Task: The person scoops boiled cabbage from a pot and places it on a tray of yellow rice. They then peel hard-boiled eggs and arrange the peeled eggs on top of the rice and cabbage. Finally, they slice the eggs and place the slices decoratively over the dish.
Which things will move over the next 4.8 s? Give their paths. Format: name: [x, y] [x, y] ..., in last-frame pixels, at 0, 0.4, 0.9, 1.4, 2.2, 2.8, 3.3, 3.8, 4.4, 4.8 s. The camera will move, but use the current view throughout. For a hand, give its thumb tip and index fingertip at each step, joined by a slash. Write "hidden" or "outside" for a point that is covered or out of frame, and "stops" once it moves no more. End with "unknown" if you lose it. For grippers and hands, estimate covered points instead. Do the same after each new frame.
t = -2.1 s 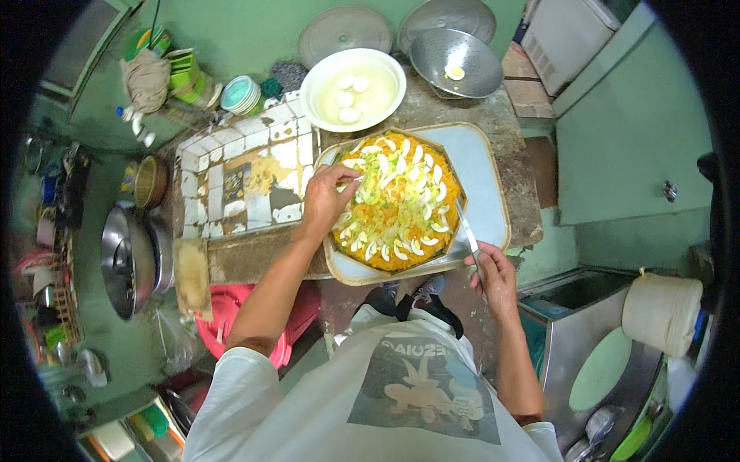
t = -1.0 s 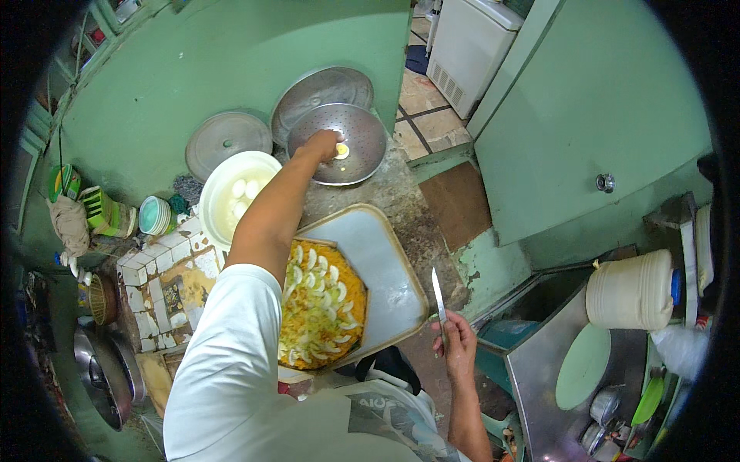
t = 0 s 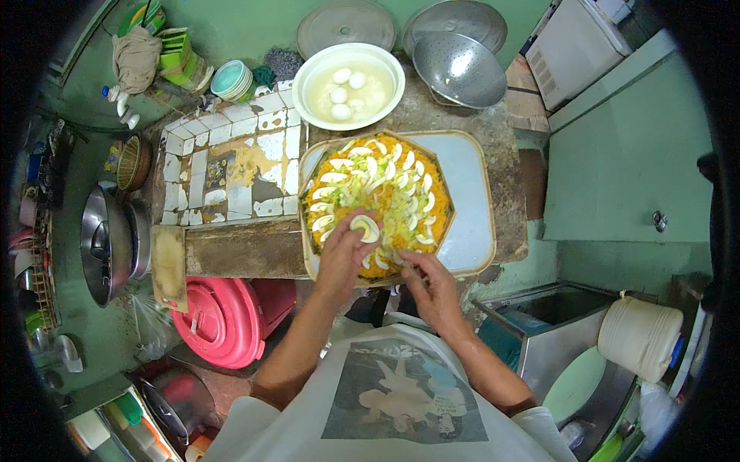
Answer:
small kitchen knife: [400, 256] [393, 273] [401, 258] [379, 276] [355, 256] [334, 246] [404, 237] [392, 260] [433, 231] [481, 244]
hard-boiled egg half: [365, 229] [373, 247] [375, 240] [356, 253] [339, 230] [326, 210] [379, 214] [369, 231] [264, 83] [231, 113]
left hand: [363, 227]/[364, 207] [369, 250]/[375, 232] [373, 240]/[378, 226] [354, 251]/[359, 237] [337, 230]/[347, 220] [326, 211]/[335, 203] [375, 214]/[382, 205] [366, 231]/[372, 219] [262, 84]/[271, 77] [230, 115]/[235, 105]
right hand: [408, 273]/[405, 255] [402, 293]/[400, 276] [409, 272]/[404, 264] [386, 288]/[385, 275] [357, 271]/[356, 259] [335, 254]/[334, 244] [413, 253]/[408, 241] [395, 272]/[391, 258] [438, 257]/[434, 245] [475, 263]/[473, 253]

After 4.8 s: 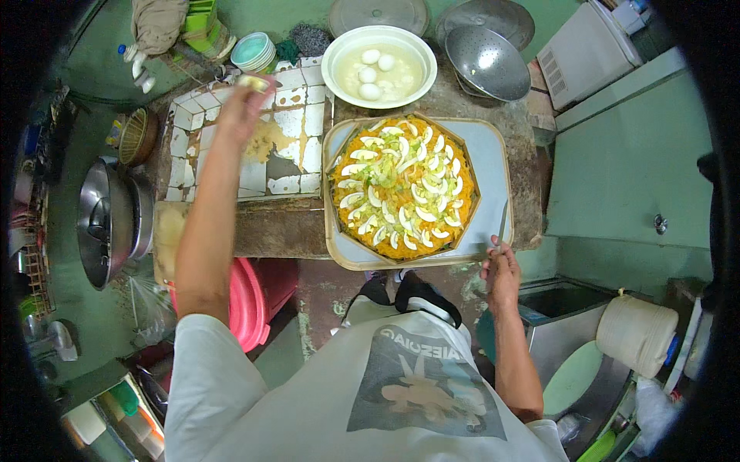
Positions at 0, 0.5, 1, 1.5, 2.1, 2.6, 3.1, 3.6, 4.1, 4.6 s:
small kitchen knife: [501, 231] [479, 242] [459, 115] [448, 212] [406, 247] [406, 257] [417, 233] [428, 221] [432, 204] [423, 218]
hard-boiled egg half: [254, 83] [351, 115] [323, 227] [371, 209] [383, 221] [384, 224] [393, 213] [399, 204] [403, 187] [395, 198]
left hand: [254, 85]/[259, 76] [353, 112]/[356, 105] [321, 228]/[323, 214] [368, 211]/[372, 195] [379, 220]/[387, 210] [382, 220]/[389, 210] [393, 213]/[397, 203] [397, 204]/[401, 195] [401, 188]/[403, 179] [389, 197]/[392, 188]
right hand: [496, 249]/[492, 239] [478, 245]/[473, 236] [455, 119]/[455, 117] [456, 227]/[450, 214] [415, 265]/[413, 250] [413, 267]/[411, 252] [428, 252]/[418, 246] [438, 233]/[430, 226] [445, 219]/[439, 207] [433, 230]/[427, 217]

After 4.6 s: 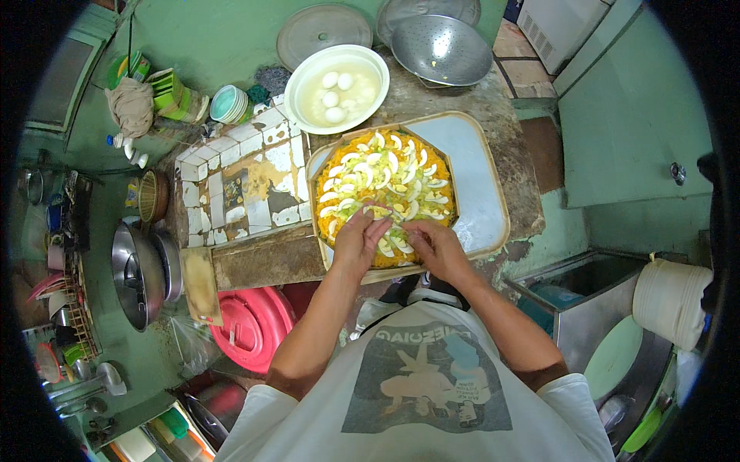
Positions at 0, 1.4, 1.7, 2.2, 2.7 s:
small kitchen knife: [404, 226] [385, 230] [432, 200] [474, 159] [459, 62]
hard-boiled egg half: [377, 211] [354, 220] hidden hidden hidden
left hand: [369, 212]/[373, 202] [346, 221]/[351, 213] [350, 219]/[346, 206] [315, 208]/[307, 197] [298, 230]/[309, 224]
right hand: [414, 237]/[408, 225] [403, 235]/[391, 230] [446, 210]/[438, 204] [485, 172]/[479, 164] [457, 67]/[455, 57]

